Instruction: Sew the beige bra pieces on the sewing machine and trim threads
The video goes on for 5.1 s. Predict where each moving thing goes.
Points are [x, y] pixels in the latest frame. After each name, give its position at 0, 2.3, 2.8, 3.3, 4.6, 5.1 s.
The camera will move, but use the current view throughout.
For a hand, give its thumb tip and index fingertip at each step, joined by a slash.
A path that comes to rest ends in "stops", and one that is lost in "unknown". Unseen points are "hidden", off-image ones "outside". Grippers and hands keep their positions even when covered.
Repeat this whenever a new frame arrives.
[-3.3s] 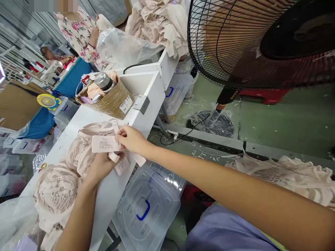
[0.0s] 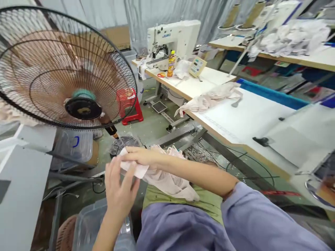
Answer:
beige lace bra: [160, 178] outside [281, 219] [288, 230] hidden outside
right hand: [119, 160]/[121, 159] outside [269, 213]/[279, 208] [300, 241]/[304, 237] [269, 210]/[293, 218] outside

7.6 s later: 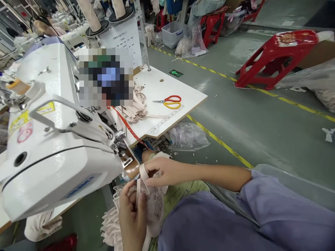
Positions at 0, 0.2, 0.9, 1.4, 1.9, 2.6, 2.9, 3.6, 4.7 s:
beige lace bra: [153, 206] [155, 206] [154, 204] [157, 203] [158, 205] [157, 205] [155, 203] [157, 204] [150, 194]
beige bra strap: [143, 174] [144, 176] [142, 173] [146, 179] [148, 182] [147, 185] [145, 184] [144, 188] [140, 153]
left hand: [141, 193]/[137, 184] [143, 191]/[145, 196] [138, 191]/[140, 187] [145, 194]/[145, 190] [148, 194]/[150, 195] [144, 195]/[147, 199] [138, 189]/[139, 192] [146, 192]/[144, 187] [133, 186]/[135, 175]
right hand: [147, 184]/[150, 185] [148, 187]/[151, 186] [148, 180]/[141, 179] [150, 184]/[148, 187] [150, 188]/[150, 189] [149, 194]/[147, 192] [150, 185]/[143, 181] [147, 191]/[140, 183] [141, 155]/[138, 146]

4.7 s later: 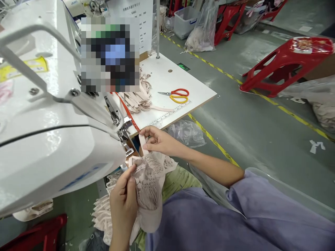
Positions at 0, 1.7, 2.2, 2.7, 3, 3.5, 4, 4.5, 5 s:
beige lace bra: [150, 187] [144, 184] [144, 178] [144, 176] [143, 176] [144, 178] [144, 176] [145, 176] [142, 181]
beige bra strap: [142, 144] hidden hidden [134, 153] [133, 153] [134, 154] [134, 153] [133, 153] [130, 156]
left hand: [132, 177]/[134, 166] [130, 176]/[135, 167] [129, 174]/[130, 166] [129, 172]/[130, 165] [129, 171]/[132, 164] [129, 170]/[131, 165] [129, 170]/[131, 164] [129, 171]/[132, 163] [124, 176]/[125, 168]
right hand: [143, 146]/[141, 136] [129, 146]/[129, 144] unknown

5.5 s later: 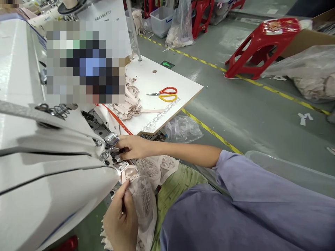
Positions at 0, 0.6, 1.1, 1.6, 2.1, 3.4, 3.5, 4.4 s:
beige lace bra: [143, 195] [142, 193] [140, 189] [139, 189] [140, 191] [141, 193] [141, 194] [164, 218]
beige bra strap: [127, 169] [129, 167] [130, 164] [129, 164] [123, 166] [124, 166] [123, 166] [144, 181]
left hand: [125, 193]/[126, 183] [127, 190]/[127, 179] [126, 188]/[123, 177] [125, 188]/[123, 177] [122, 188]/[121, 180] [121, 186]/[120, 189] [121, 186]/[116, 188] [149, 202]/[153, 206]
right hand: [118, 158]/[118, 156] [122, 157]/[119, 156] [120, 154]/[114, 152] [119, 154]/[112, 153] [119, 155]/[111, 152] [119, 155]/[118, 152] [119, 154]/[118, 153] [156, 199]/[149, 195]

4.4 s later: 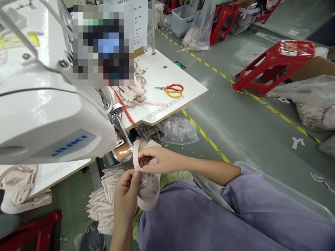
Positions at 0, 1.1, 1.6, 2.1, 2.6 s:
beige lace bra: [148, 185] [145, 177] [142, 178] [141, 180] [139, 182]
beige bra strap: [136, 155] [128, 167] [124, 168] [125, 170] [122, 172]
red and yellow scissors: [171, 90] [168, 88] [170, 95] [162, 175] [156, 175]
left hand: [138, 171]/[140, 178] [131, 176]/[133, 174] [129, 175]/[132, 177] [128, 175]/[132, 171] [127, 176]/[132, 178]
right hand: [144, 169]/[139, 166] [166, 94]/[162, 93] [171, 96]/[173, 93] [166, 188]/[155, 175] [158, 183]/[149, 175]

